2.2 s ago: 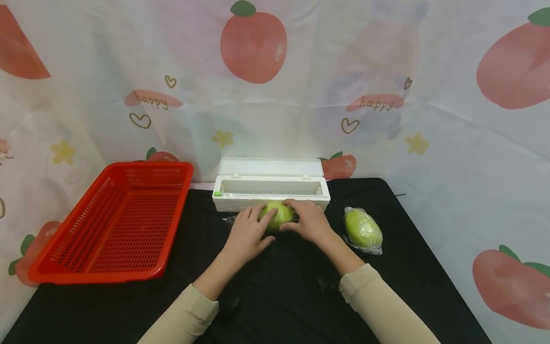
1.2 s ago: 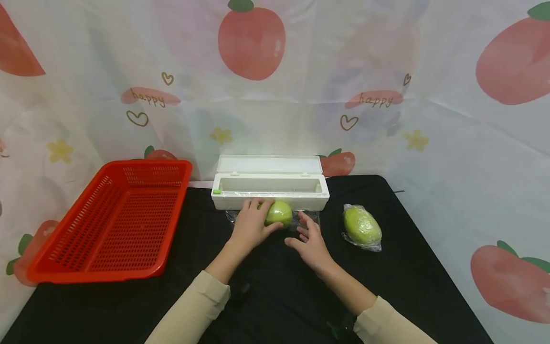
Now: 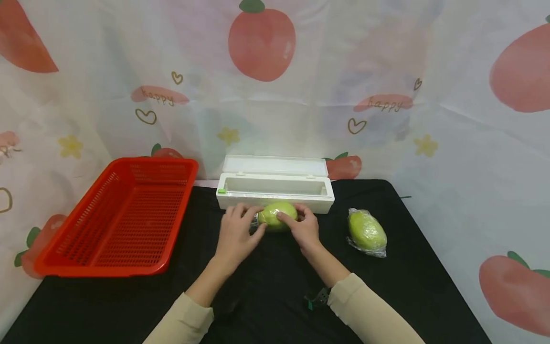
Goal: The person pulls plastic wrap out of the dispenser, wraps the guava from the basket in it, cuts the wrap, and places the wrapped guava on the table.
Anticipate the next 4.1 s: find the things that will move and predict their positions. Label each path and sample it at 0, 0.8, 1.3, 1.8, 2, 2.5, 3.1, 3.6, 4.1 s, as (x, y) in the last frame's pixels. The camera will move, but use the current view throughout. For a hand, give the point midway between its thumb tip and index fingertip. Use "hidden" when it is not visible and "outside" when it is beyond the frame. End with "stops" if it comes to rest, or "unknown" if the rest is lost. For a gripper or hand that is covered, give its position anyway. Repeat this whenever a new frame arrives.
left hand: (275, 217) (268, 209) (271, 209) (261, 214) (253, 220) (232, 198) (235, 193) stops
right hand: (295, 209) (295, 210) (295, 208) (297, 215) (298, 216) (292, 199) (250, 187) (231, 186) (237, 192)

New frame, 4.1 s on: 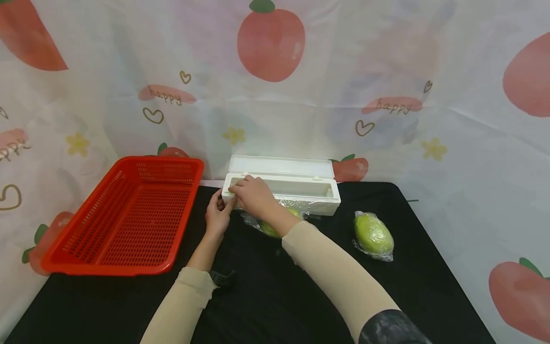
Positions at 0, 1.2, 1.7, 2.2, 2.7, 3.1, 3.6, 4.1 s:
green guava: (278, 223) (278, 223) (278, 223) (278, 223) (278, 223) (290, 234) (286, 230) (282, 226)
clear plastic wrap sheet: (269, 222) (269, 222) (269, 222) (269, 222) (269, 222) (300, 232) (293, 233) (288, 229)
left hand: (240, 193) (240, 193) (240, 194) (238, 197) (275, 208) (298, 231) (299, 224) (293, 221)
right hand: (243, 192) (284, 194) (323, 197) (343, 198) (329, 211) (330, 225) (317, 236) (297, 242)

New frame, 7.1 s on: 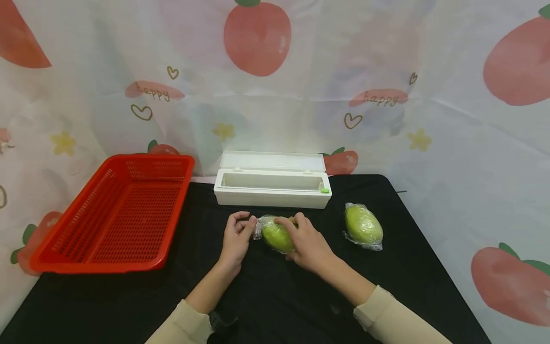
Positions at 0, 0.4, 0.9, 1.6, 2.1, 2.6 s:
green guava: (279, 235) (282, 236) (287, 239) (287, 241) (291, 236) (308, 235)
clear plastic wrap sheet: (276, 233) (281, 235) (287, 238) (287, 240) (290, 234) (308, 232)
left hand: (267, 216) (282, 209) (292, 215) (288, 216) (277, 201) (303, 223)
right hand: (290, 238) (291, 240) (298, 237) (297, 238) (304, 231) (322, 228)

